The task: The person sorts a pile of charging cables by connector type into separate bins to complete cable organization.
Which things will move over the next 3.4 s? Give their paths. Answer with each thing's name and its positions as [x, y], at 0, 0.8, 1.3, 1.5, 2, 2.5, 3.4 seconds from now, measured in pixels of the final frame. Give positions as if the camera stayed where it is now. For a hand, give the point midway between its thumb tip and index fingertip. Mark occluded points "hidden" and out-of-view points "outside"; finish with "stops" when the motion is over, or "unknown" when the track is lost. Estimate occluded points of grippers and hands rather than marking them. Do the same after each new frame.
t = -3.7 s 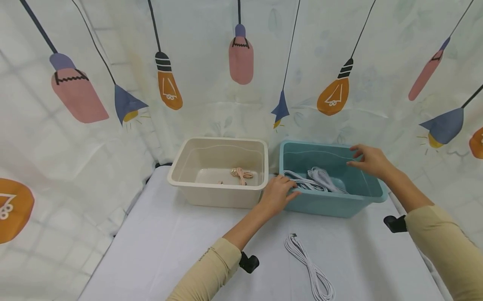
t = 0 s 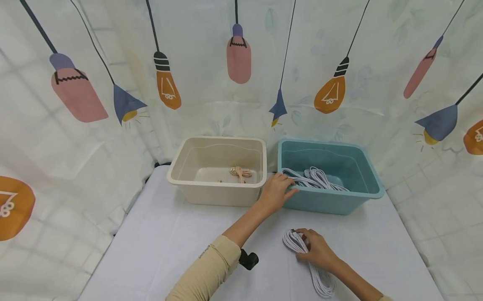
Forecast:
coiled white charging cable: [310, 263] [325, 249] [333, 241] [338, 236] [350, 221] [357, 201] hidden
right hand: [290, 247] [301, 235] [309, 227] [314, 222] [326, 206] [331, 186] unknown

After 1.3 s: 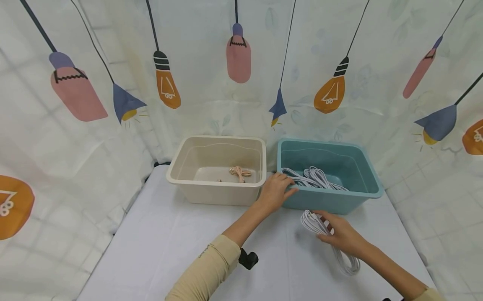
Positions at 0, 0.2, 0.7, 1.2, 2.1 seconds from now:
coiled white charging cable: [332, 240] [337, 236] [350, 221] [356, 201] hidden
right hand: [309, 227] [313, 222] [325, 206] [331, 186] unknown

